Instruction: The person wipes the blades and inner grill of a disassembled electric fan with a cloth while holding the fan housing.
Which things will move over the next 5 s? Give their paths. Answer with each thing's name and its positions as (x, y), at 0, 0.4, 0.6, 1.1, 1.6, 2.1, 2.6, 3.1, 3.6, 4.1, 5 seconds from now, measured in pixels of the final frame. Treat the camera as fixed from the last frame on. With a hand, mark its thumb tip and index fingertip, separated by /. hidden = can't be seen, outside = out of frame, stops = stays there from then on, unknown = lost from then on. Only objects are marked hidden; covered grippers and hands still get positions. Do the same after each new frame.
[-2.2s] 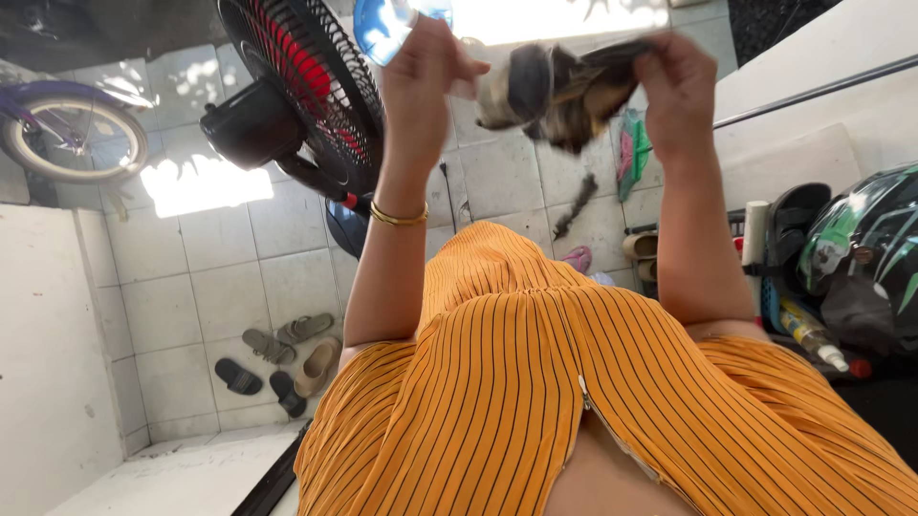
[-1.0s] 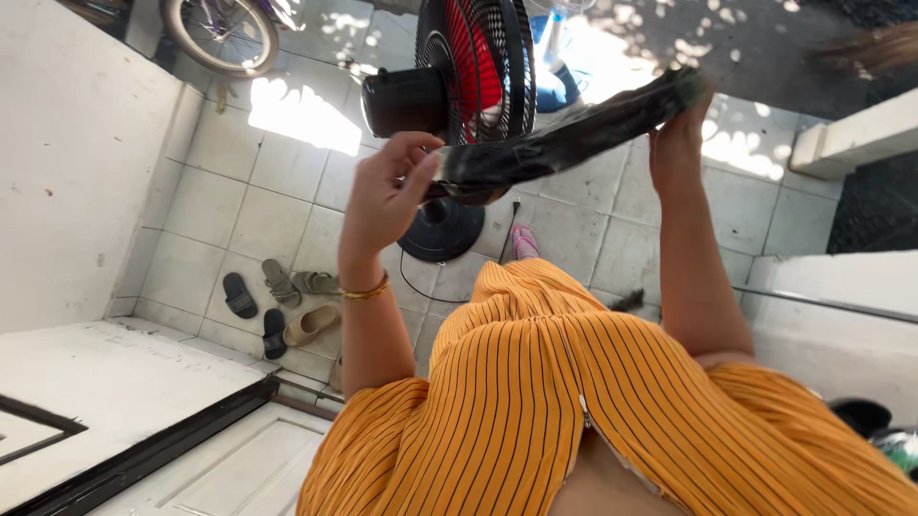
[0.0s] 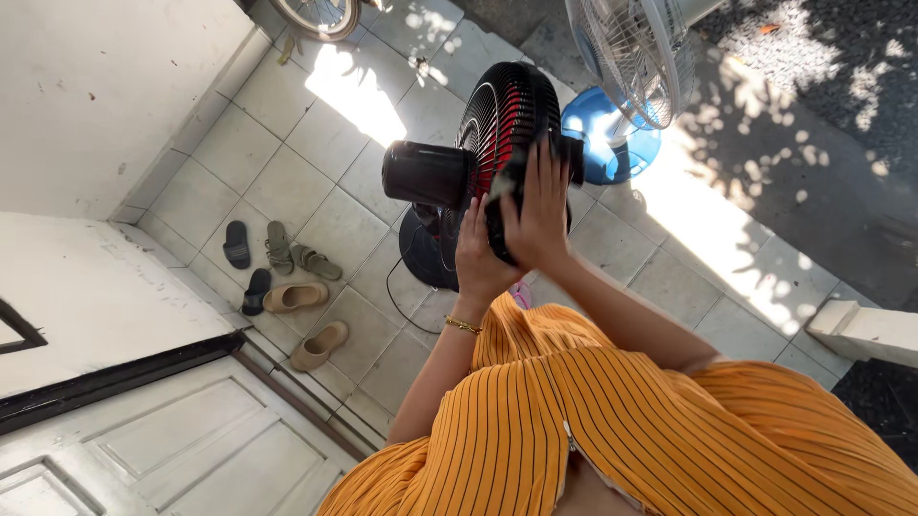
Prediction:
dark patterned cloth: (519, 175) (522, 98) (477, 192) (489, 203) (511, 208) (490, 141) (482, 157) (492, 148) (472, 157) (478, 146) (420, 160)
black standing fan with red blades: (495, 165) (486, 162) (492, 163) (487, 183) (495, 176) (489, 172) (496, 176) (493, 170) (492, 173) (495, 179) (476, 173)
left hand: (522, 249)/(481, 198) (523, 249)/(474, 195) (525, 250)/(477, 201) (484, 257)/(437, 204) (507, 163)/(488, 137) (528, 186)/(524, 153) (499, 172)/(491, 151) (508, 175)/(509, 157) (491, 191)/(490, 172) (495, 163)/(495, 145) (429, 173)/(445, 146)
right hand: (505, 199)/(537, 151) (491, 179)/(497, 135) (483, 231)/(479, 195) (512, 172)/(517, 135) (541, 144)/(564, 113) (544, 133)/(565, 111) (539, 137)/(566, 117) (535, 131)/(558, 106) (534, 127)/(557, 102) (539, 130)/(561, 106) (521, 129)/(543, 99)

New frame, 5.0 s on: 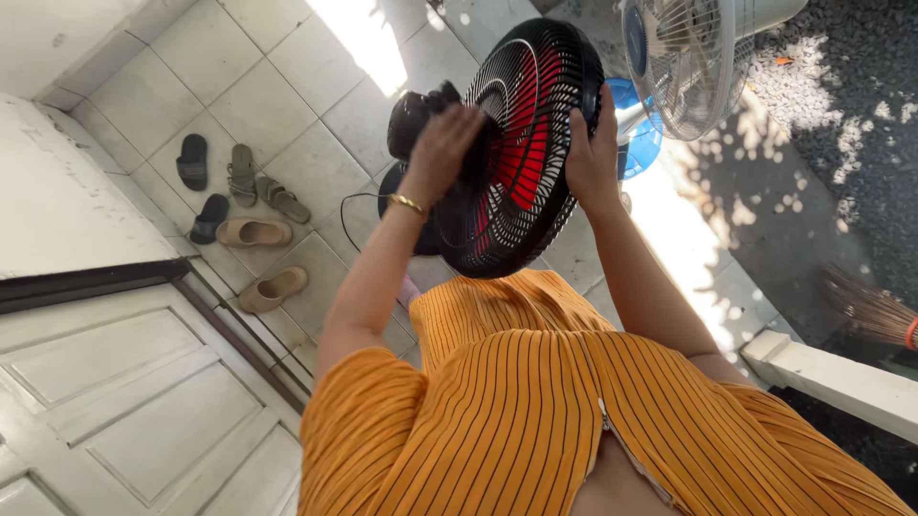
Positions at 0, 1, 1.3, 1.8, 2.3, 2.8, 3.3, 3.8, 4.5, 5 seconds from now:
dark patterned cloth: (448, 122) (408, 122) (409, 145) (411, 178) (425, 166) (433, 193) (428, 199) (431, 198) (439, 200) (469, 222)
black standing fan with red blades: (505, 151) (480, 143) (477, 144) (465, 154) (489, 150) (498, 150) (476, 150) (478, 145) (477, 153) (488, 152)
left hand: (453, 138)/(480, 113) (412, 83)/(422, 75) (393, 130)/(415, 113) (393, 165)/(397, 149) (474, 174)/(486, 142) (456, 219)/(466, 188) (450, 203)/(448, 184) (464, 215)/(464, 194) (472, 209)/(474, 190) (500, 241)/(508, 222)
right hand: (576, 116)/(605, 87) (591, 118)/(609, 97) (593, 120)/(611, 99) (587, 115)/(603, 94) (592, 122)/(611, 98) (593, 121)/(612, 99) (586, 113)/(599, 86) (592, 107)/(604, 81) (594, 109)/(604, 84) (603, 115)/(619, 94)

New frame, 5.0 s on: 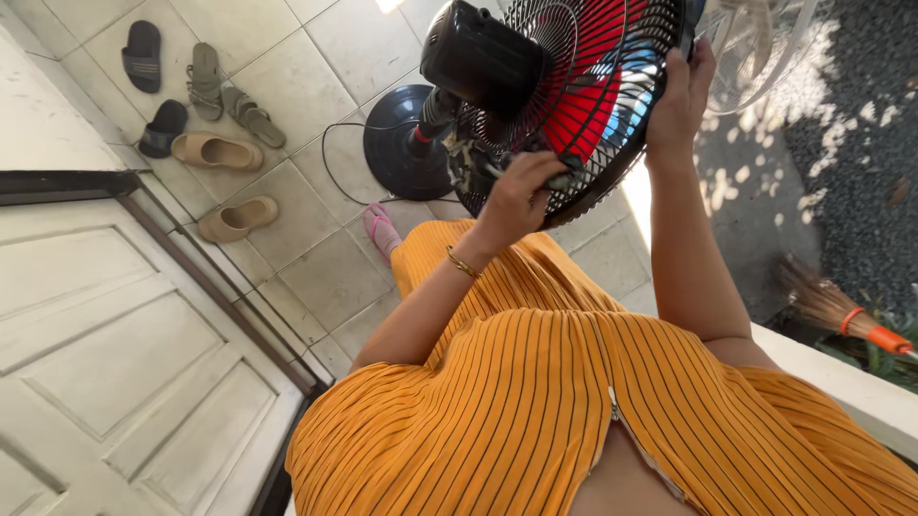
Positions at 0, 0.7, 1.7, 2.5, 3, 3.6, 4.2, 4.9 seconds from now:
dark patterned cloth: (509, 165) (539, 163) (732, 51) (566, 51) outside outside outside outside
black standing fan with red blades: (552, 83) (574, 98) (660, 121) (566, 68) outside outside outside outside
left hand: (540, 191)/(556, 170) (581, 166)/(608, 144) (725, 116)/(772, 33) (539, 149)/(521, 32) outside outside outside outside
right hand: (679, 59)/(695, 38) (675, 44)/(693, 24) (759, 46)/(751, 27) (535, 133)/(529, 87) (454, 16)/outside outside outside outside

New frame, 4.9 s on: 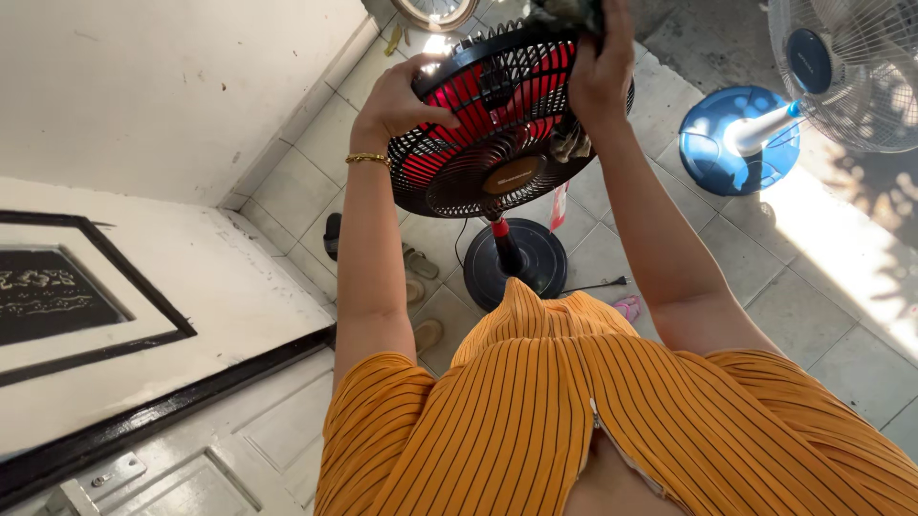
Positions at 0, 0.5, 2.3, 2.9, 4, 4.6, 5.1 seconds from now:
dark patterned cloth: (571, 29) (559, 122) outside outside outside (206, 11) outside
black standing fan with red blades: (502, 126) (479, 148) (259, 52) outside outside outside outside
left hand: (452, 127)/(446, 62) (425, 155)/(409, 101) (200, 47)/(183, 59) outside outside outside outside
right hand: (593, 29)/outside (534, 62)/(546, 44) outside outside outside (215, 29)/outside outside

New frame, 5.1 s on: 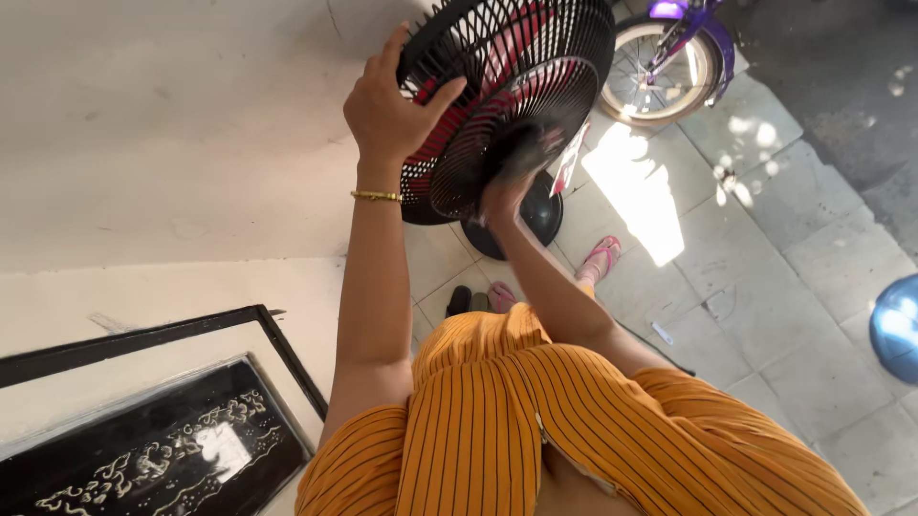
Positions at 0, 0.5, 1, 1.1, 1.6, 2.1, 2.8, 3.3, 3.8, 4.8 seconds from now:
dark patterned cloth: (522, 149) (554, 124) (430, 65) outside (488, 60) (497, 99) (518, 91) (533, 99) (528, 113) (548, 81)
black standing fan with red blades: (499, 115) (502, 122) (487, 113) (487, 118) (470, 111) (474, 105) (474, 101) (474, 108) (478, 106) (485, 93)
left hand: (464, 84)/(403, 23) (460, 80)/(405, 28) (441, 91)/(400, 39) (441, 89)/(394, 38) (422, 88)/(375, 37) (423, 96)/(380, 42) (425, 86)/(386, 38) (424, 88)/(385, 41) (425, 84)/(386, 41) (429, 72)/(393, 33)
right hand: (534, 149)/(547, 135) (542, 129)/(564, 107) (472, 72)/(455, 23) outside (479, 97)/(495, 54) (486, 124)/(497, 91) (497, 117)/(524, 73) (510, 112)/(526, 63) (513, 124)/(527, 80) (517, 106)/(564, 69)

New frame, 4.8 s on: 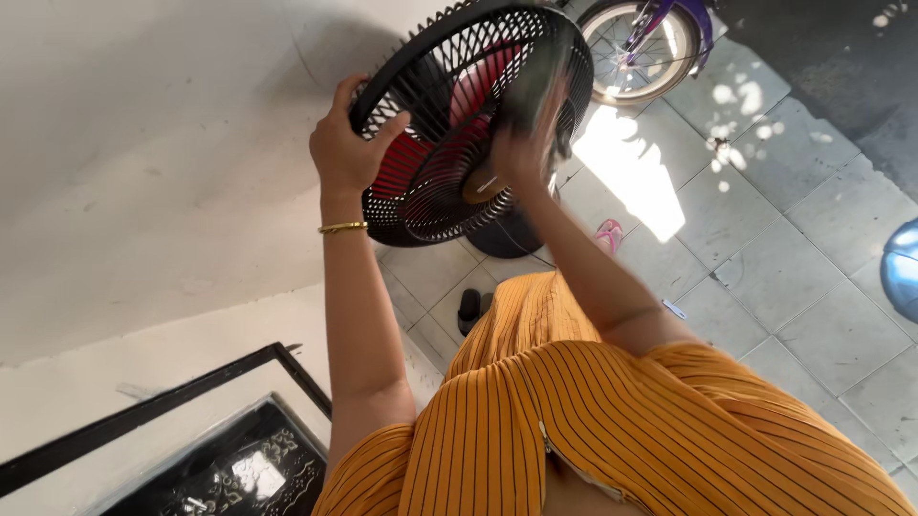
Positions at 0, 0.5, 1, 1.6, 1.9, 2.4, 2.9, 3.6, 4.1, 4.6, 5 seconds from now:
dark patterned cloth: (531, 97) (551, 58) (549, 48) (577, 63) (535, 128) (561, 112) (547, 130) (541, 143) (560, 100) (530, 104) (529, 104)
left hand: (413, 115)/(372, 81) (411, 116)/(372, 85) (414, 105)/(376, 77) (439, 124)/(391, 79) (421, 126)/(383, 94) (419, 132)/(380, 102) (410, 139)/(375, 103) (425, 118)/(388, 87) (443, 113)/(403, 87) (441, 111)/(400, 90) (438, 108)/(398, 85)
right hand: (503, 125)/(545, 84) (536, 83)/(566, 44) (534, 82)/(567, 45) (552, 90)/(585, 72) (522, 136)/(567, 102) (548, 125)/(586, 78) (519, 137)/(574, 96) (513, 159)/(527, 138) (529, 132)/(570, 106) (523, 126)/(538, 100) (513, 118)/(539, 93)

